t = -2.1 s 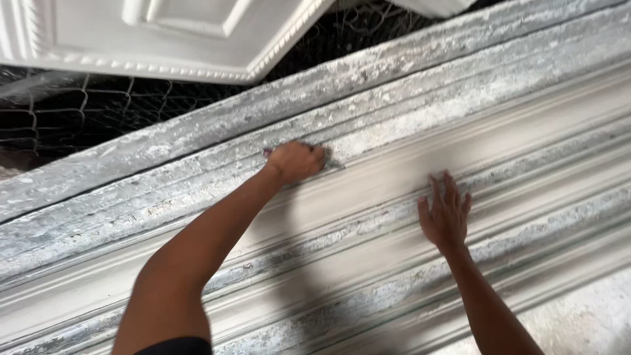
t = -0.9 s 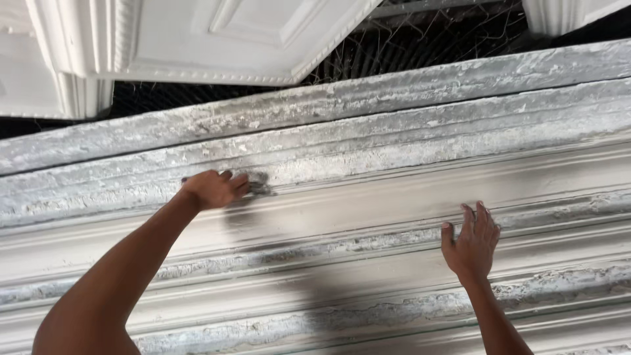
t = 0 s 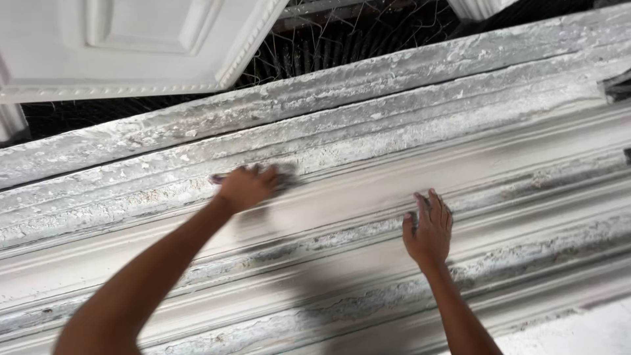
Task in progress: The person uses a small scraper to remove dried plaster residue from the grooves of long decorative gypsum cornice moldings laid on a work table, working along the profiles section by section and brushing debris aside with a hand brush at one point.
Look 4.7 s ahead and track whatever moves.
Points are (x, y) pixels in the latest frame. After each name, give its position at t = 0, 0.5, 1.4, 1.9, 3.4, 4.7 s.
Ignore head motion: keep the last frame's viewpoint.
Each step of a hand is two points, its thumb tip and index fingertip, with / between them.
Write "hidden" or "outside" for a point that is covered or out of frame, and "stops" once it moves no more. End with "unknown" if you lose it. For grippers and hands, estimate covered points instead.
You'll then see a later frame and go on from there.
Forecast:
small metal scraper with purple handle: (258, 179) (299, 165) (400, 141) (462, 126) (431, 147) (526, 119)
left hand: (271, 191)/(275, 178) (300, 174)/(309, 164) (409, 150)/(405, 148) (466, 136)/(464, 132) (424, 159)/(440, 147) (517, 125)/(511, 118)
right hand: (408, 213)/(417, 194) (435, 216)/(441, 194) (515, 184)/(532, 163) (501, 187)/(518, 167) outside outside

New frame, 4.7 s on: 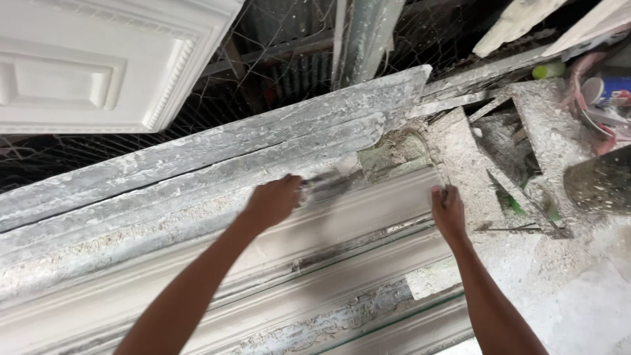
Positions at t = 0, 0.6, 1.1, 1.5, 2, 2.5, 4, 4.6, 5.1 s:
small metal scraper with purple handle: (308, 187) (280, 207) (311, 197) (362, 177) (402, 166) (245, 302) outside outside outside
left hand: (296, 196)/(296, 188) (273, 214)/(277, 207) (294, 203)/(303, 195) (358, 174)/(354, 177) (388, 164)/(384, 168) (252, 322)/(242, 307) outside outside outside
right hand: (433, 189)/(443, 190) (421, 205)/(443, 194) (421, 204)/(445, 195) (419, 205)/(442, 195) (417, 205)/(439, 193) (404, 202)/(421, 188) outside outside outside

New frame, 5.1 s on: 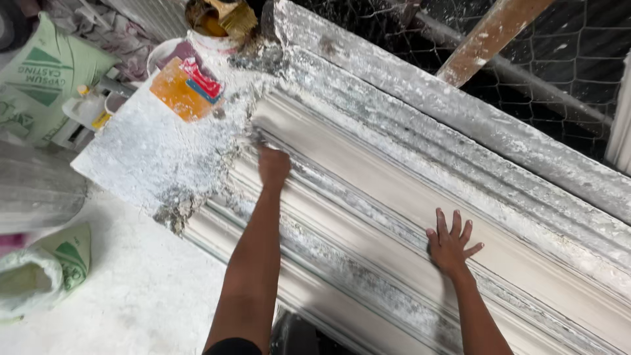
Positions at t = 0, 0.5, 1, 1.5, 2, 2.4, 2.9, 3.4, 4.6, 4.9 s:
small metal scraper with purple handle: (262, 146) (295, 168) (299, 175) (346, 203) (443, 262) (518, 302) (535, 312) outside outside outside
left hand: (290, 161)/(269, 153) (284, 183)/(283, 176) (284, 182)/(296, 181) (328, 209)/(336, 210) (428, 266)/(426, 267) (507, 309)/(502, 305) (518, 316)/(518, 313) outside outside outside
right hand: (428, 230)/(437, 213) (414, 258)/(433, 243) (400, 333)/(424, 327) (394, 335)/(420, 330) (398, 349)/(425, 344) outside outside outside outside outside

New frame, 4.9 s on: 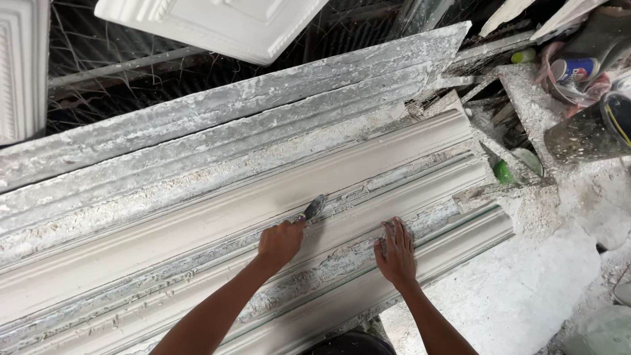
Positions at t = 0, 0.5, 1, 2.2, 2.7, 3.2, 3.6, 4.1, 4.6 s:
small metal scraper with purple handle: (308, 212) (351, 193) (389, 179) (353, 213) outside outside outside outside outside
left hand: (301, 231)/(307, 222) (343, 209)/(346, 203) (387, 193)/(390, 185) (358, 232)/(349, 217) outside outside outside outside outside
right hand: (378, 242)/(385, 223) (418, 239)/(422, 223) (468, 163)/(473, 151) (454, 152)/(455, 141) (261, 296)/(255, 289) outside outside outside outside

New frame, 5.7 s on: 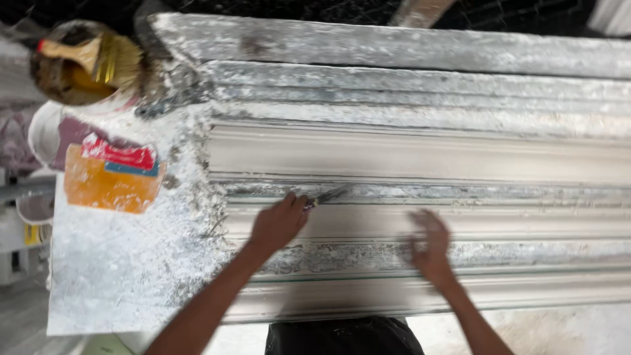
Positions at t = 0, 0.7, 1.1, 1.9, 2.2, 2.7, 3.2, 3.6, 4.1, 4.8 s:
small metal scraper with purple handle: (317, 201) (412, 192) (523, 195) (607, 193) (599, 191) outside outside outside outside (577, 332)
left hand: (308, 212)/(305, 200) (397, 190)/(406, 186) (516, 192)/(515, 190) (596, 192)/(589, 186) (589, 193)/(597, 187) outside outside outside outside (595, 342)/(567, 333)
right hand: (409, 232)/(411, 216) (502, 263)/(513, 247) (488, 263)/(505, 249) (625, 257)/outside (605, 258)/(621, 245) outside outside outside outside (622, 244)/(602, 239)

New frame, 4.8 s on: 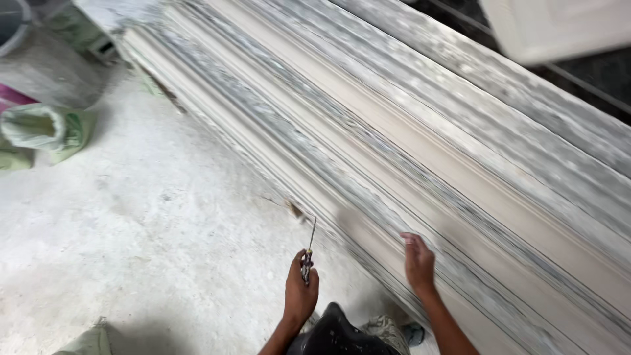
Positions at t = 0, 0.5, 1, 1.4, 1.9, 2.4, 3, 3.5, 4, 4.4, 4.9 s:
small metal scraper with purple handle: (309, 253) (254, 167) (233, 93) (208, 72) (203, 77) (256, 120) (312, 154) (348, 174) (376, 206) (407, 231) (383, 211)
left hand: (314, 270)/(303, 253) (259, 180)/(248, 167) (236, 103)/(232, 103) (220, 87)/(213, 88) (205, 90)/(208, 94) (240, 121)/(250, 122) (293, 159)/(300, 157) (329, 175)/(337, 176) (356, 203)/(364, 205) (381, 227)/(384, 228) (366, 212)/(376, 211)
right hand: (409, 240)/(403, 235) (330, 163)/(330, 164) (293, 116)/(298, 105) (299, 120)/(304, 108) (276, 111)/(284, 101) (305, 215)/(323, 213) (297, 250)/(315, 251) (323, 316)/(340, 317) (388, 318)/(399, 314) (437, 327)/(445, 322) (474, 340)/(478, 333)

